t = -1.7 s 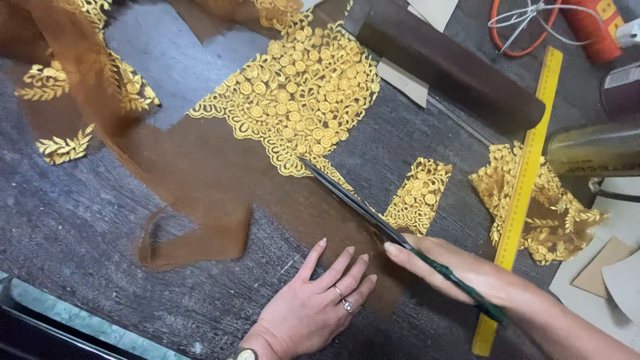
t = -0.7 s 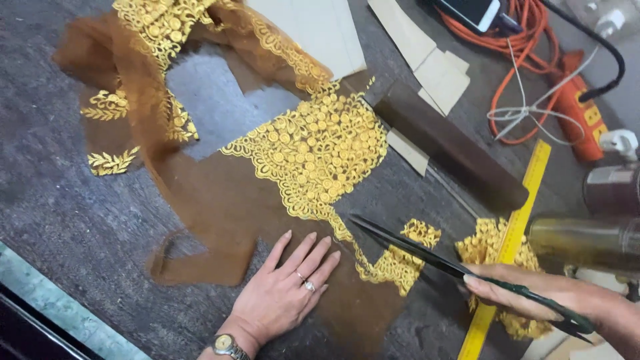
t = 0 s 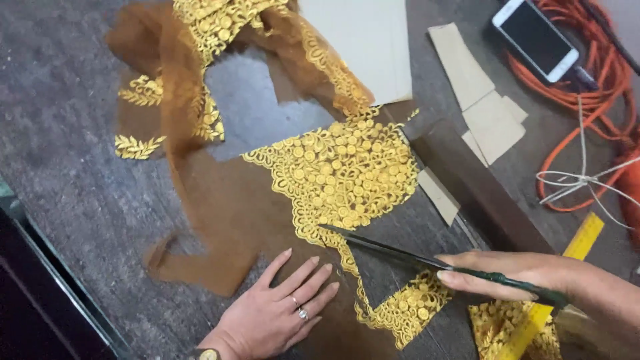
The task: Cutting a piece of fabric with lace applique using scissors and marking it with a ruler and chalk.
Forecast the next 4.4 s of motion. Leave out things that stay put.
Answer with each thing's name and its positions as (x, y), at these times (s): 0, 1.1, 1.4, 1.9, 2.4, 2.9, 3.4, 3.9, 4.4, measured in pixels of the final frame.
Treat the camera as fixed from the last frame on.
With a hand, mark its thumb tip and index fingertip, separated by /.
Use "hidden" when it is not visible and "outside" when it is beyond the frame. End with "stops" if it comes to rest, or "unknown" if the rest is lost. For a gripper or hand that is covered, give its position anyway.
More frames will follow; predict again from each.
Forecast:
large green-handled scissors: (450, 267) (449, 272) (445, 269) (454, 250) (433, 211) (430, 205) (429, 205) (430, 213) (406, 212)
right hand: (443, 281)/(431, 290) (436, 277)/(438, 277) (431, 282)/(464, 286) (452, 265)/(436, 252) (425, 235)/(452, 224) (418, 230)/(436, 220) (418, 228)/(434, 222) (426, 238)/(440, 229) (399, 237)/(415, 226)

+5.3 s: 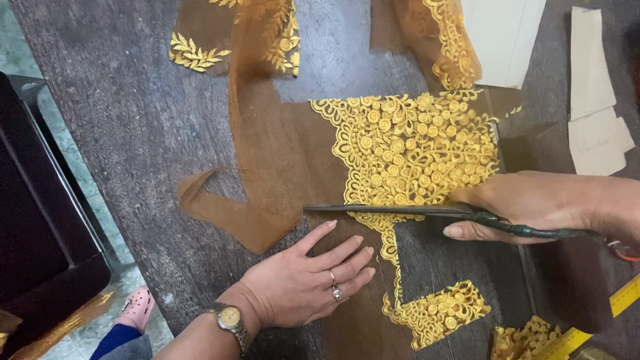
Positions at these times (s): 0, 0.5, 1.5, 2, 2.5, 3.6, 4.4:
large green-handled scissors: (465, 213) (465, 214) (454, 297) (418, 240) (392, 235) outside outside
small gold lace scrap with trailing trim: (443, 312) (443, 312) (443, 312) (443, 312) (443, 312) (437, 308) (583, 264)
large brown mesh fabric with gold lace: (371, 145) (371, 145) (375, 152) (372, 153) (370, 149) (462, 182) (462, 182)
left hand: (344, 304)/(374, 272) (342, 302)/(371, 272) (254, 277)/(239, 232) (255, 277)/(206, 276) (256, 273)/(206, 279) (471, 346)/(462, 295) outside
right hand: (448, 237)/(468, 229) (445, 236)/(469, 237) (458, 320)/(436, 299) (399, 268)/(394, 234) (376, 263)/(417, 255) outside outside

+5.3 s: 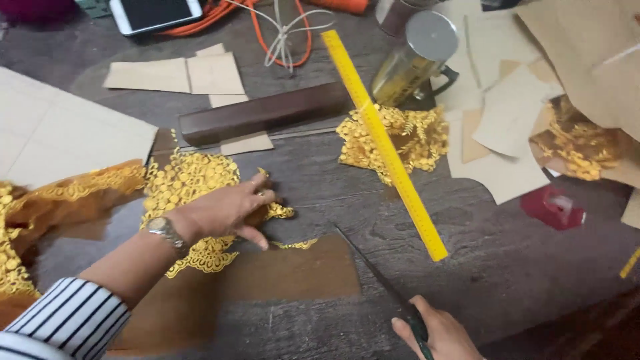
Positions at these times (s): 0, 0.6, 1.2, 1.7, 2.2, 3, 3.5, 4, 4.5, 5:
large green-handled scissors: (405, 305) (413, 328) (448, 298) (450, 226) (462, 217) stops
small gold lace scrap with trailing trim: (266, 203) (336, 156) (485, 176) stops
large brown mesh fabric with gold lace: (180, 195) (180, 195) (180, 195) (174, 224) (158, 215) (155, 214) stops
left hand: (267, 248)/(276, 206) (341, 168)/(344, 163) (505, 223)/(510, 182) (187, 316)/(178, 292) (152, 271)/(150, 242) (193, 307)/(193, 283) (199, 308)/(199, 288) (197, 296)/(191, 279) (196, 295)/(183, 274) (188, 297)/(169, 279)
right hand: (391, 314)/(406, 324) (414, 335)/(427, 331) (451, 324)/(468, 303) (462, 256)/(468, 225) (470, 248)/(478, 221) (467, 239)/(473, 218) (419, 233)/(423, 215) (429, 193)/(429, 180) (438, 195)/(435, 187) (321, 194)/(323, 193)

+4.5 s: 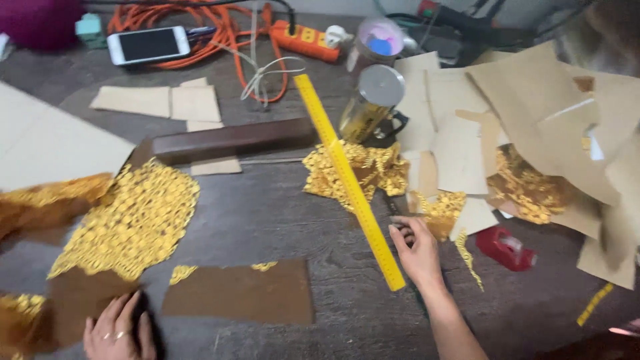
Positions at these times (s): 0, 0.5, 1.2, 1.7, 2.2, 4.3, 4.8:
blue tailor's chalk: (379, 45) (379, 45) (379, 45) (379, 45) (379, 45) (403, 21) (358, 196)
left hand: (146, 314)/(137, 291) (136, 315)/(120, 294) (129, 309)/(115, 294) (131, 306)/(113, 293) (126, 308)/(109, 293) unknown
right hand: (393, 229)/(391, 221) (281, 220)/(283, 220) (271, 220)/(286, 224) (270, 222)/(285, 225) (271, 218)/(286, 224) (399, 30)/(412, 16) (358, 195)/(361, 194)

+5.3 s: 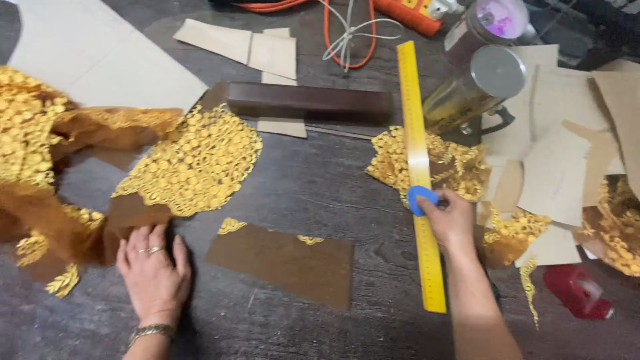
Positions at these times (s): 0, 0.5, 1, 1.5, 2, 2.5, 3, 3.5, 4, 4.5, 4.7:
yellow ruler: (420, 175) (419, 167) (266, 218) (163, 208) (168, 241) (127, 141) (153, 233) (172, 250) (177, 253) stops
blue tailor's chalk: (421, 200) (451, 219) (325, 247) (212, 273) (227, 279) (286, 270) (302, 268) (352, 237) (356, 235) stops
left hand: (178, 240)/(163, 224) (176, 240)/(162, 225) (159, 252)/(158, 234) (144, 212)/(151, 198) (138, 262)/(131, 220) (122, 173)/(116, 194) (191, 241)/(195, 232) (190, 251)/(201, 245) (191, 255)/(202, 256) (191, 255)/(202, 252) (191, 254)/(201, 249)
right hand: (419, 197)/(426, 200) (453, 218)/(457, 223) (323, 249)/(329, 253) (202, 278)/(212, 285) (211, 285)/(224, 290) (282, 277)/(279, 263) (300, 267)/(306, 266) (355, 236)/(355, 234) (354, 240)/(356, 230) (352, 240)/(354, 231) (356, 240)/(363, 232)

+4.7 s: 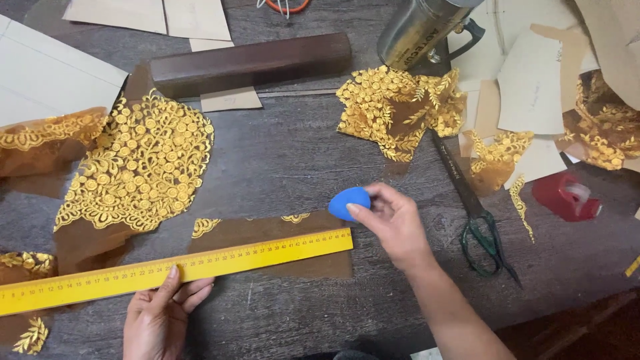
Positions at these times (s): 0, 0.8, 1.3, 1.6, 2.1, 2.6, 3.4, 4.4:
yellow ruler: (160, 273) (161, 266) (163, 266) (162, 267) (162, 265) (163, 262) (157, 261) (119, 261)
blue tailor's chalk: (349, 204) (371, 183) (360, 188) (354, 192) (345, 199) (340, 200) (307, 205) (308, 205)
left hand: (176, 271)/(186, 262) (181, 263)/(183, 258) (180, 263)/(180, 258) (182, 261)/(181, 263) (184, 259)/(186, 263) (186, 257)/(184, 257) (177, 258)/(176, 256) (127, 260)/(128, 253)
right hand: (350, 209)/(356, 199) (372, 185)/(379, 179) (364, 191)/(367, 183) (357, 194)/(354, 188) (346, 202)/(342, 194) (340, 203)/(337, 197) (307, 207)/(304, 202) (307, 207)/(305, 202)

